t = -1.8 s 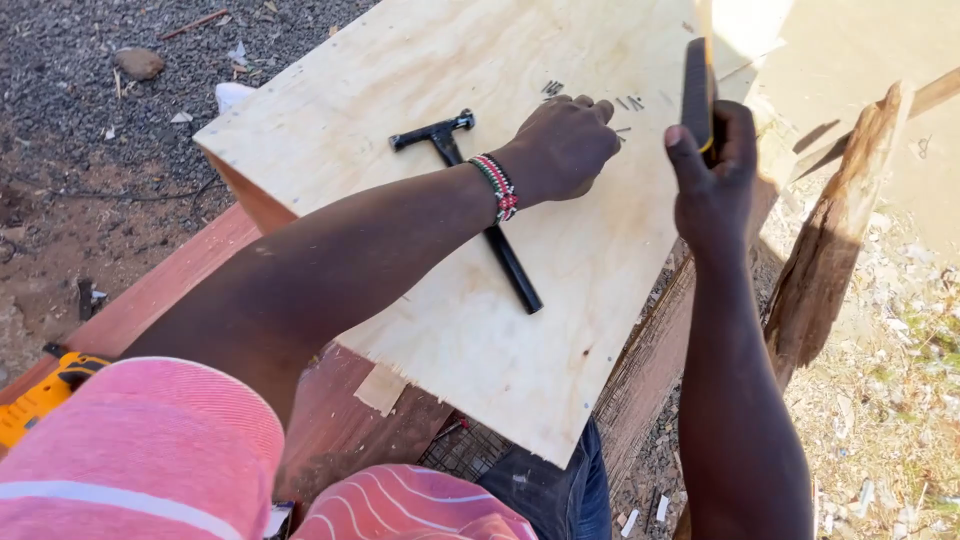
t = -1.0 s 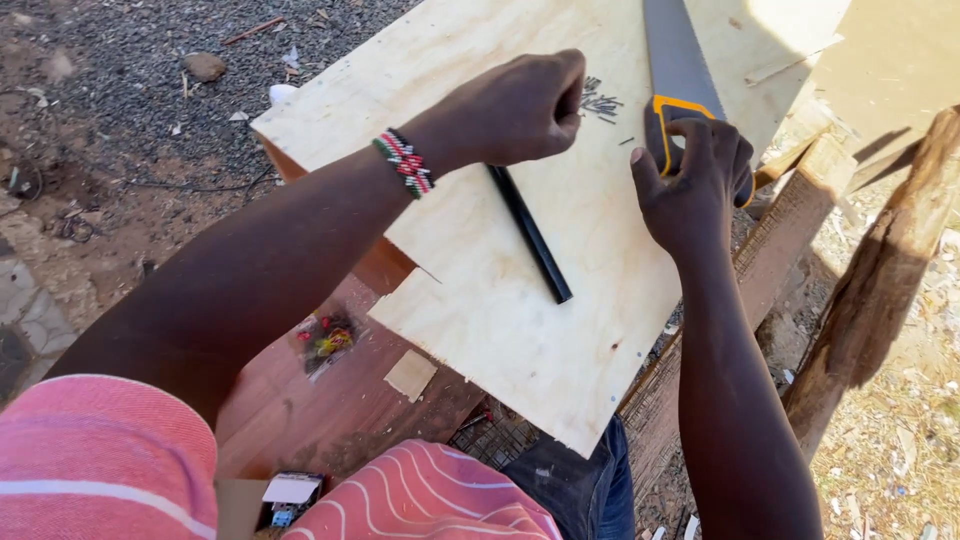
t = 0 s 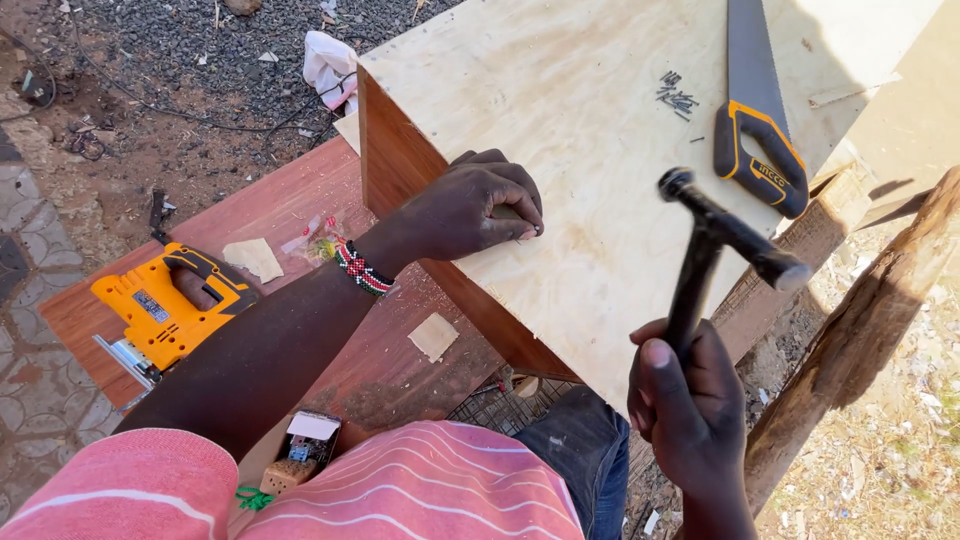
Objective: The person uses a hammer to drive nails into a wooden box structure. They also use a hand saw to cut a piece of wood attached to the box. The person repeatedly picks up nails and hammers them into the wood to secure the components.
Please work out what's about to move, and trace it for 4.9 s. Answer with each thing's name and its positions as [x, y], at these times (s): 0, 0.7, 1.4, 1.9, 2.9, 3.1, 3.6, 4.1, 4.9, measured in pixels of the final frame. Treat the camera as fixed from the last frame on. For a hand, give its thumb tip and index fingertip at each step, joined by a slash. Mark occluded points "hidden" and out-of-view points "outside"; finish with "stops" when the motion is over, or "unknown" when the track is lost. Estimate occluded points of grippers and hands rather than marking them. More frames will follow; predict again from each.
black hammer: [701, 262] [600, 265] [602, 279] [737, 245] [744, 294] [752, 295] [758, 284] [745, 292] [740, 294]
left hand: [537, 231]/[534, 235] [538, 239]/[530, 241] [515, 213]/[562, 207] [513, 220]/[569, 208] [667, 176]/[650, 172] [691, 147]/[698, 137] [670, 125]/[680, 122] [686, 129]/[695, 116] [682, 120]/[697, 119]
right hand: [656, 346]/[640, 345] [609, 334]/[601, 334] [603, 344]/[622, 356] [702, 324]/[697, 316] [710, 323]/[700, 342] [716, 320]/[706, 339] [717, 316]/[715, 326] [705, 323]/[702, 331] [696, 327]/[692, 333]

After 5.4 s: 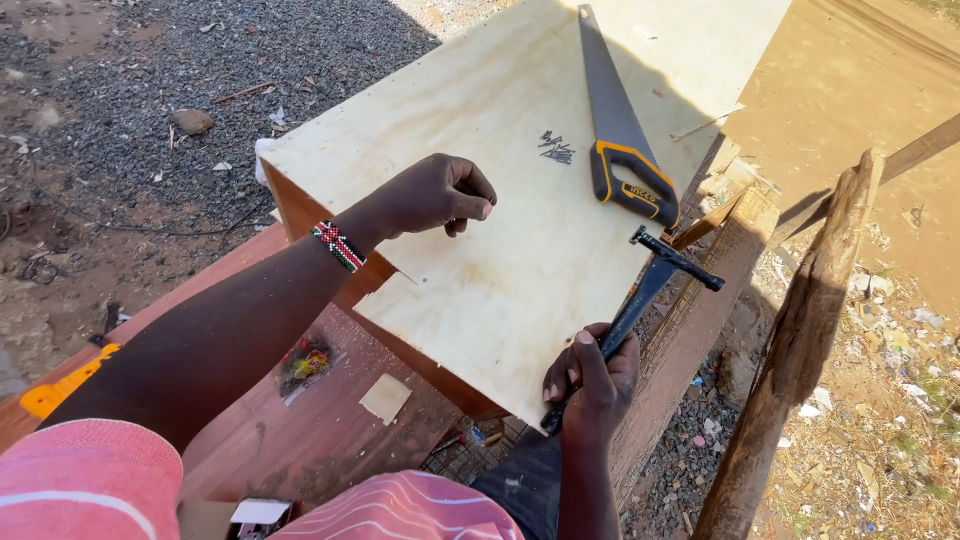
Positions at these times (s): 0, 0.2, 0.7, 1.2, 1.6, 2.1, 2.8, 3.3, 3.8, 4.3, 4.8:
black hammer: [638, 305] [641, 308] [640, 322] [625, 304] [530, 334] [533, 332] [535, 345] [524, 363] [534, 348] [646, 336] [586, 346]
small nail: [490, 207] [458, 234] [466, 305] [475, 307] [478, 306] [482, 309] [488, 314] [477, 329] stops
left hand: [485, 213]/[484, 208] [451, 235]/[457, 227] [464, 306]/[465, 301] [471, 309]/[470, 306] [477, 308]/[474, 311] [481, 313]/[478, 313] [487, 322]/[483, 318] [351, 304]/[371, 365] [440, 356]/[467, 336] [463, 359]/[462, 343] [463, 364]/[475, 349]
right hand: [584, 336]/[591, 341] [589, 335]/[596, 328] [588, 344]/[598, 337] [594, 348]/[584, 330] [540, 395]/[540, 393] [549, 397]/[552, 408] [545, 408]/[549, 421] [531, 429]/[532, 425] [541, 418]/[535, 409] [613, 423]/[608, 405] [570, 419]/[575, 412]

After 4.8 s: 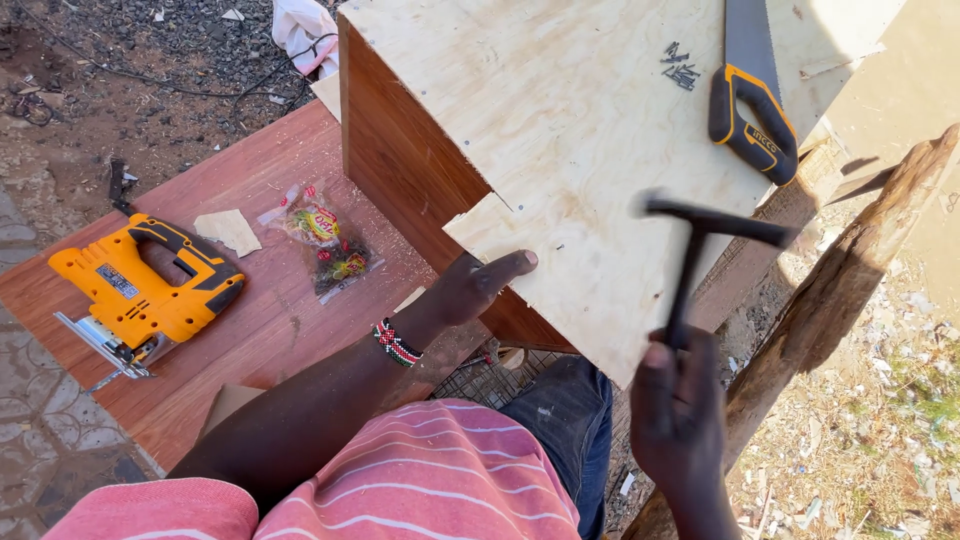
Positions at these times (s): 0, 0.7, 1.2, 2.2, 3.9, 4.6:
black hammer: [687, 278] [766, 289] [631, 290] [615, 89] stops
hand saw with orange and black handle: [750, 67] [750, 67] [750, 67] [742, 17] hidden [461, 176]
long plywood strip offcut: hidden hidden hidden [475, 230] [490, 253] [490, 253]
left hand: [509, 274]/[531, 261] [529, 273]/[538, 258] [522, 276]/[534, 258] [438, 239]/[480, 217] [449, 212]/[425, 155] [440, 231]/[393, 168]
right hand: [656, 349]/[653, 342] [703, 354]/[690, 357] [642, 346]/[657, 361] [713, 103]/[722, 71] unknown

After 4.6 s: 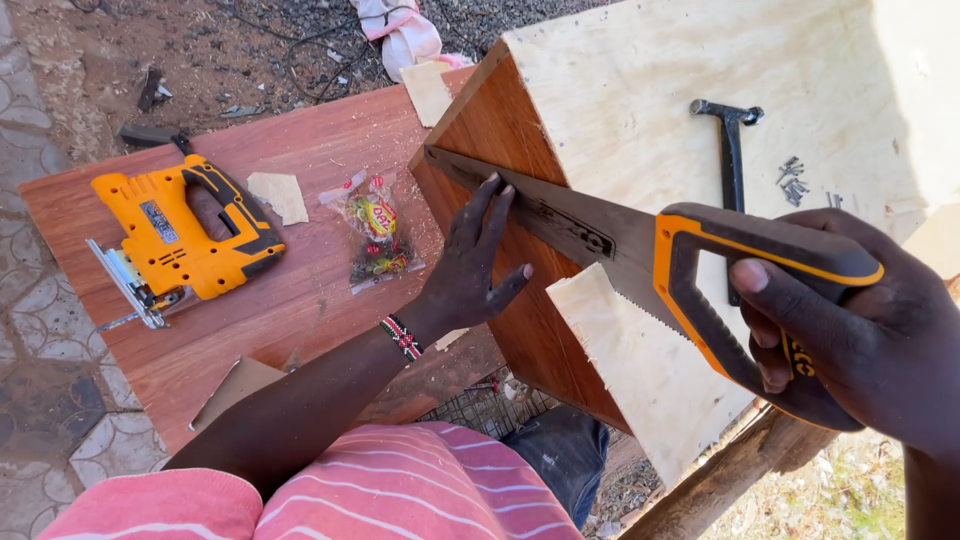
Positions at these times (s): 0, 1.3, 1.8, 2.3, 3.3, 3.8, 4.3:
hand saw with orange and black handle: [638, 258] [842, 253] [816, 288] [795, 317] [738, 336] [752, 351] [764, 365]
long plywood strip offcut: [582, 307] [560, 288] [577, 295] stops
left hand: [529, 269]/[506, 198] [589, 295]/[544, 320] [514, 245]/[524, 190] [558, 290]/[563, 240] [544, 236]/[536, 174] [562, 254]/[588, 207] [548, 301]/[527, 236]
right hand: [742, 275]/[746, 275] [959, 520]/[924, 528] unknown

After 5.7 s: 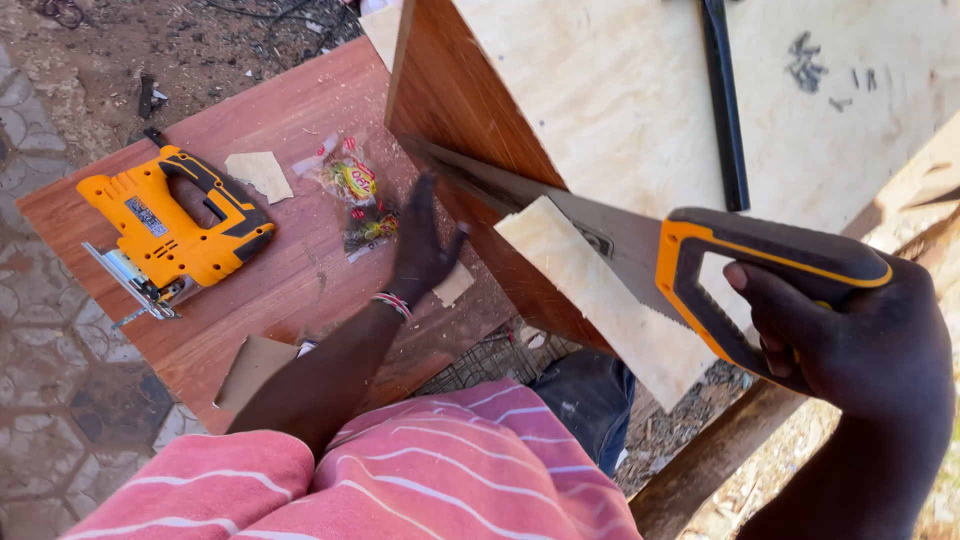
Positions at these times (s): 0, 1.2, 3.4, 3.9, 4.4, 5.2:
hand saw with orange and black handle: [645, 255] hidden hidden hidden hidden [688, 275]
left hand: [466, 223]/[435, 175] [556, 271]/[542, 202] [523, 238]/[495, 182] [597, 261]/[595, 183] [619, 306]/[615, 240] [577, 306]/[574, 241]

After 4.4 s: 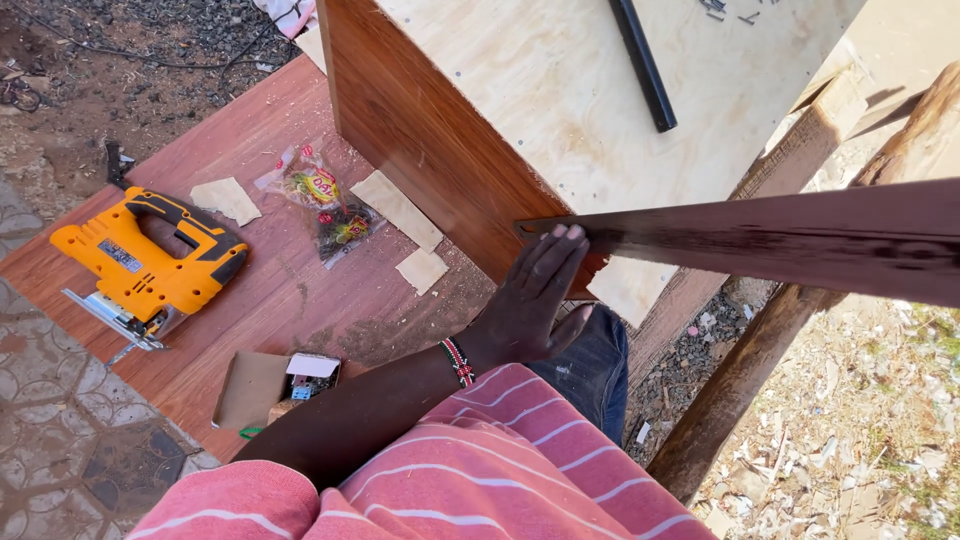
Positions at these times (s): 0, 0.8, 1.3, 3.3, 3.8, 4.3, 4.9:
hand saw with orange and black handle: hidden [642, 270] [649, 279] hidden hidden [689, 314] [679, 329]
small plywood corner offcut: [626, 288] [626, 288] [626, 288] [626, 288] [626, 288] [626, 288] [664, 370]
left hand: [588, 308]/[572, 244] [548, 313]/[534, 250] [551, 262]/[532, 205] [545, 270]/[523, 197] [616, 347]/[616, 280] [493, 352]/[476, 291] [665, 368]/[634, 411]

